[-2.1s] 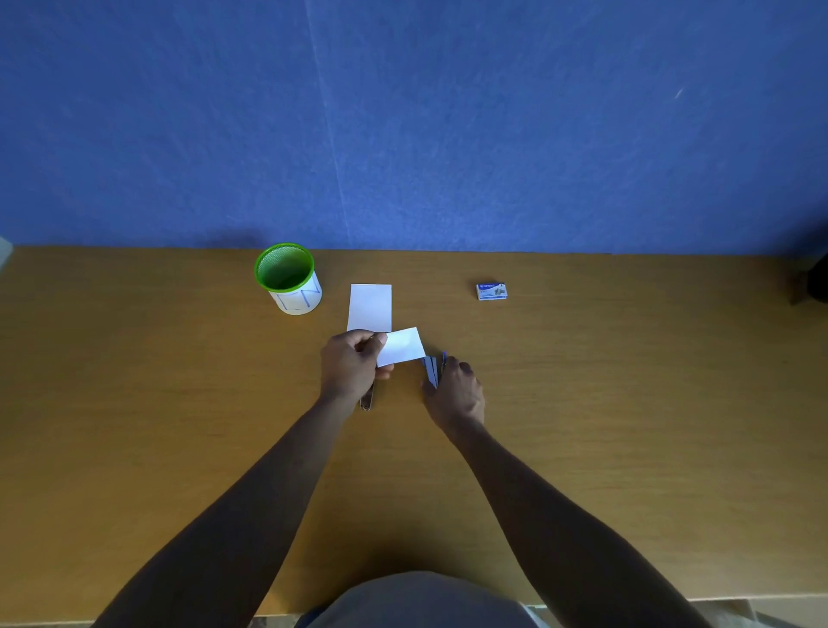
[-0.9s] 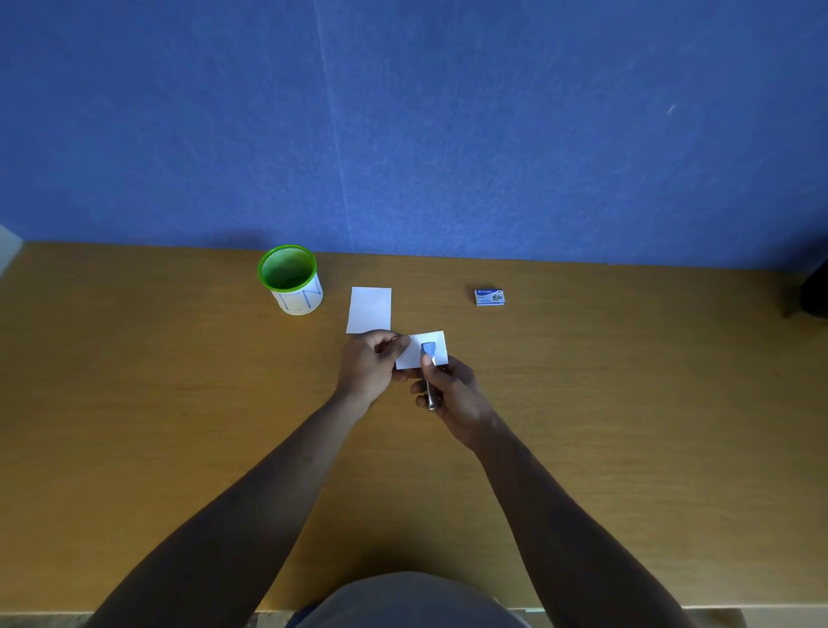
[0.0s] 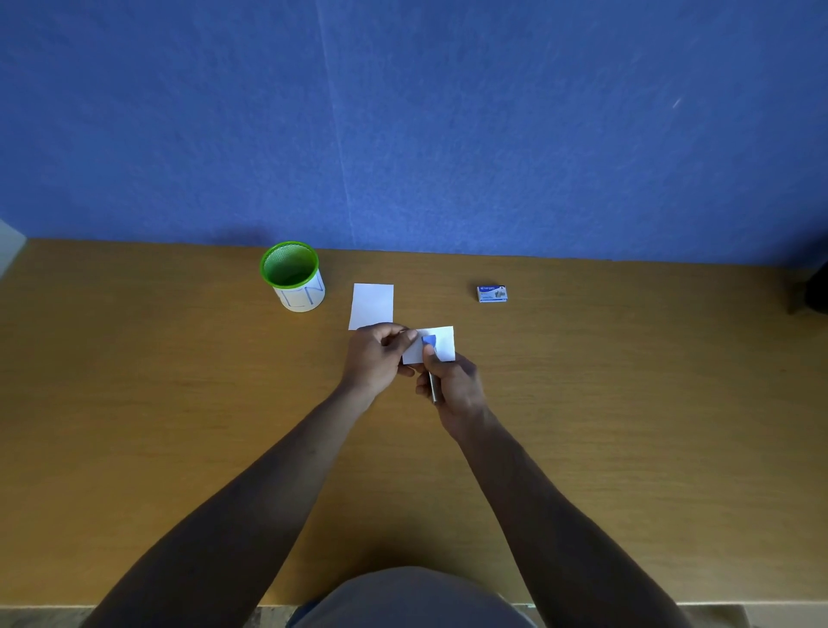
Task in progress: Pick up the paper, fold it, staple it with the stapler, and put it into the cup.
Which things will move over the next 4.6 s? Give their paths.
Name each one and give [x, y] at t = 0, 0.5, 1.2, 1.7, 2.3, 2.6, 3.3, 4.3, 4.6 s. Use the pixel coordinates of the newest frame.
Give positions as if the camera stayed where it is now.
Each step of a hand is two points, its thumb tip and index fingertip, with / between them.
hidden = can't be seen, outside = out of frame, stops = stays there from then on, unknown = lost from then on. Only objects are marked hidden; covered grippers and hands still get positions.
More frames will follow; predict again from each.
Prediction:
folded white paper: [430, 344] [421, 342] [415, 338] [416, 339] [423, 363] [420, 366] [420, 377] [369, 371] [352, 362]
left hand: [412, 332]/[415, 339] [404, 330]/[405, 341] [397, 336]/[401, 331] [400, 341]/[404, 334] [400, 376]/[411, 354] [403, 367]/[401, 340] [409, 376]/[407, 370] [360, 367]/[364, 364] [342, 359]/[339, 369]
right hand: [424, 350]/[414, 357] [428, 348]/[427, 357] [429, 366]/[456, 370] [422, 358]/[457, 357] [442, 366]/[440, 352] [439, 368]/[435, 351] [430, 363]/[422, 358] [388, 346]/[369, 362] [362, 360]/[352, 351]

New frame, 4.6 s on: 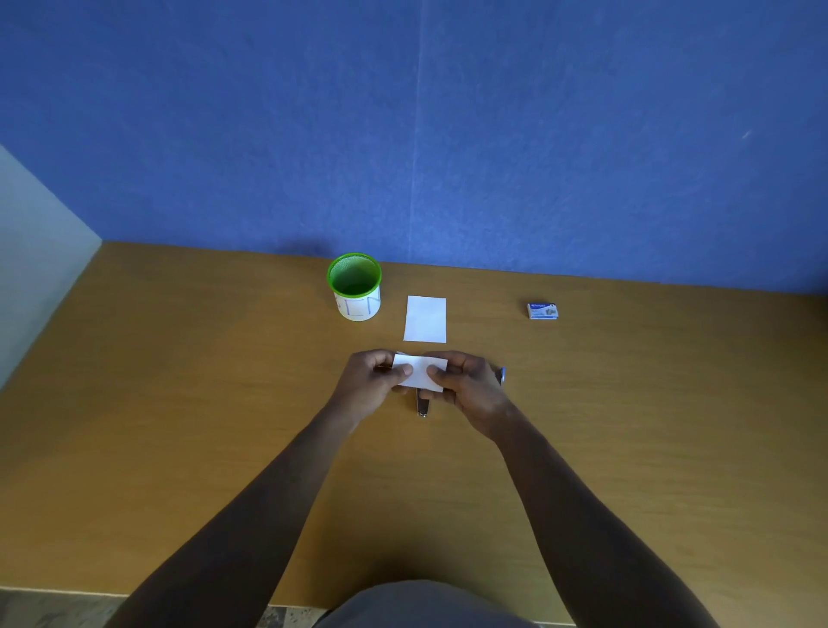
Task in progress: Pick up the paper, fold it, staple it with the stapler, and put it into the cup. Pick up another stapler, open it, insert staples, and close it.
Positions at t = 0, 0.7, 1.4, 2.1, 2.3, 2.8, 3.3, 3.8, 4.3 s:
folded white paper: [419, 372] [395, 306] [364, 271] [365, 279] stops
black-tipped metal stapler: [423, 401] [423, 401] [423, 401] [423, 401] [423, 401] [425, 387] [429, 386] [436, 373] [435, 376]
left hand: [409, 368]/[406, 377] [346, 303]/[342, 290] [374, 292]/[342, 252] [366, 284]/[328, 256] [369, 316]/[348, 296] [421, 387]/[427, 389] [426, 373]/[423, 367] [427, 360]/[434, 367] [411, 343]/[424, 354]
right hand: [429, 369]/[418, 361] [407, 309]/[412, 305] [372, 263]/[371, 252] [403, 262]/[414, 270] [436, 313]/[443, 318] [439, 387]/[435, 387] [431, 375]/[441, 370] [438, 363]/[436, 373] [453, 359]/[452, 367]

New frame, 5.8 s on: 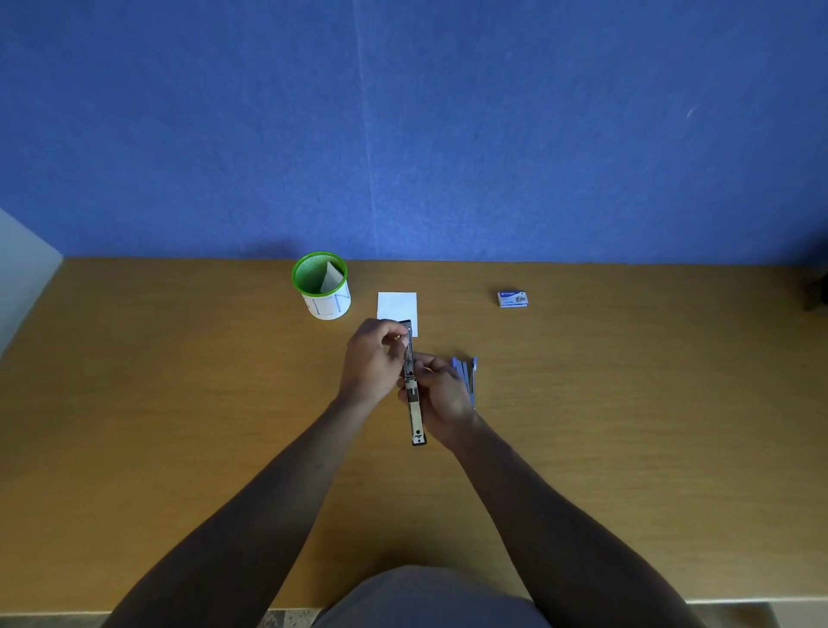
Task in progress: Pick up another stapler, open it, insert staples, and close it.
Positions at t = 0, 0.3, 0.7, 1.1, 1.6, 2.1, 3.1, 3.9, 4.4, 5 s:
left hand: [400, 339]/[404, 334] [403, 345]/[409, 342] [415, 355]/[413, 351] [410, 373]/[420, 364] [396, 330]/[402, 320] [401, 341]/[402, 327] [401, 341]/[400, 336] [401, 340]/[399, 323] [399, 344]/[396, 325] [402, 339]/[403, 333]

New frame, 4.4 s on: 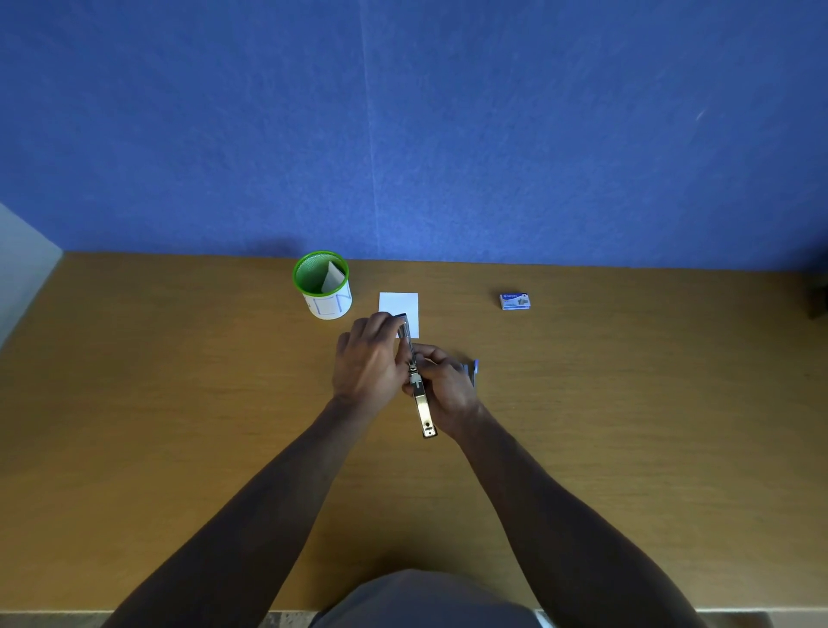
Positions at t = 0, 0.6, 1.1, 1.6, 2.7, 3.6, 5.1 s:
black-tipped metal stapler: [415, 375] [413, 372] [415, 371] [417, 375] [390, 329] [393, 330] [416, 361]
left hand: [401, 346]/[399, 326] [404, 341]/[405, 335] [405, 343]/[406, 333] [405, 355]/[410, 343] [374, 336]/[379, 344] [378, 329]/[390, 328] [316, 260]/[316, 236]
right hand: [413, 365]/[399, 353] [409, 366]/[395, 350] [412, 366]/[396, 349] [413, 366]/[394, 357] [394, 353]/[390, 329] [408, 344]/[394, 326] [412, 352]/[401, 343]

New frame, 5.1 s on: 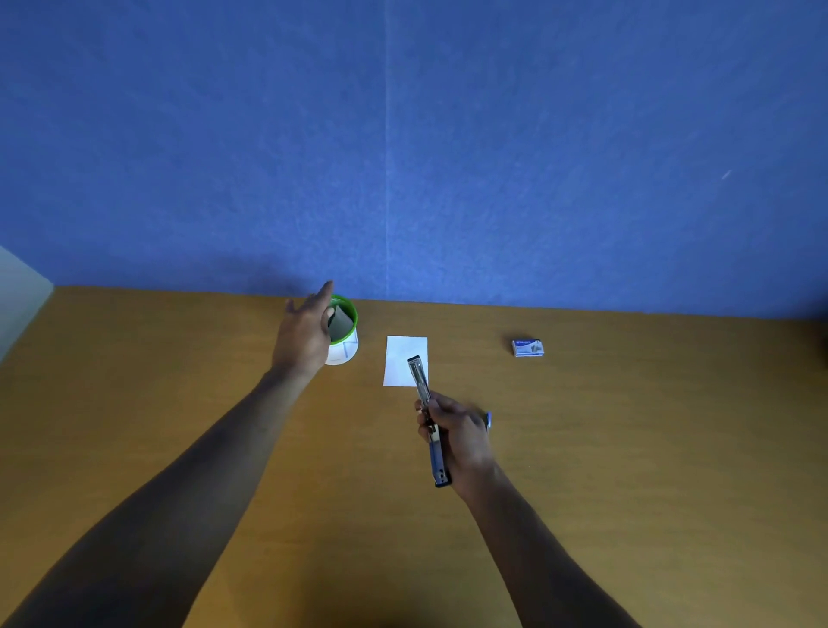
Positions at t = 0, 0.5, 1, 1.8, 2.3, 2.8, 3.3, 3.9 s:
black-tipped metal stapler: [430, 421] [426, 420] [417, 435] [397, 445] stops
small blue staple box: [527, 347] [527, 347] [527, 347] [527, 347] [527, 347] [527, 347] [521, 353] [449, 390]
left hand: [324, 308]/[325, 282] [371, 338]/[370, 315] [411, 421]/[415, 413] [395, 433]/[390, 433] [397, 431]/[393, 433] [397, 431]/[393, 433] [401, 436]/[396, 435] [414, 425]/[407, 390]
right hand: [425, 409]/[413, 400] [422, 408]/[409, 401] [420, 419]/[404, 410] [425, 372]/[428, 351] [414, 374]/[421, 340] [463, 348]/[472, 329] [510, 359]/[519, 342] [435, 400]/[446, 376]

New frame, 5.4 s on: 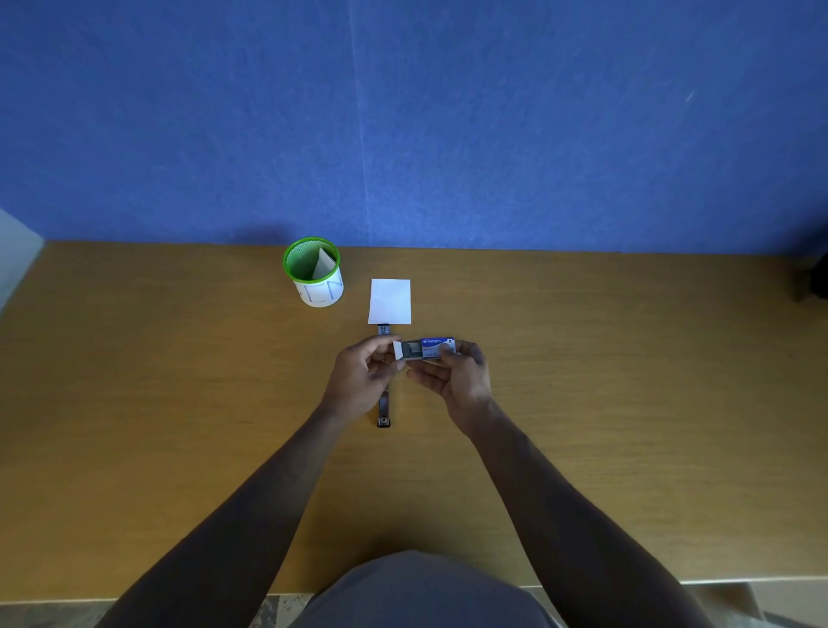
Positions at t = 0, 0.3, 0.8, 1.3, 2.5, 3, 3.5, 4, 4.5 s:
small blue staple box: [433, 348] [440, 346] [442, 342] [446, 344] [445, 348] [442, 348] [445, 349] stops
small strip of staples: hidden hidden hidden hidden hidden hidden [387, 321] [377, 336] [368, 350]
left hand: [404, 362]/[404, 336] [408, 361]/[408, 336] [417, 351]/[421, 341] [418, 353]/[420, 349] [418, 358]/[419, 353] [419, 347]/[420, 350] [383, 318]/[379, 321] [361, 353]/[362, 353] [364, 329]/[367, 320]
right hand: [441, 346]/[440, 343] [448, 343]/[448, 343] [452, 338]/[452, 338] [454, 341]/[454, 339] [454, 345]/[454, 344] [450, 345]/[451, 343] [453, 346]/[456, 346] [461, 346]/[466, 345] [458, 344]/[463, 344]

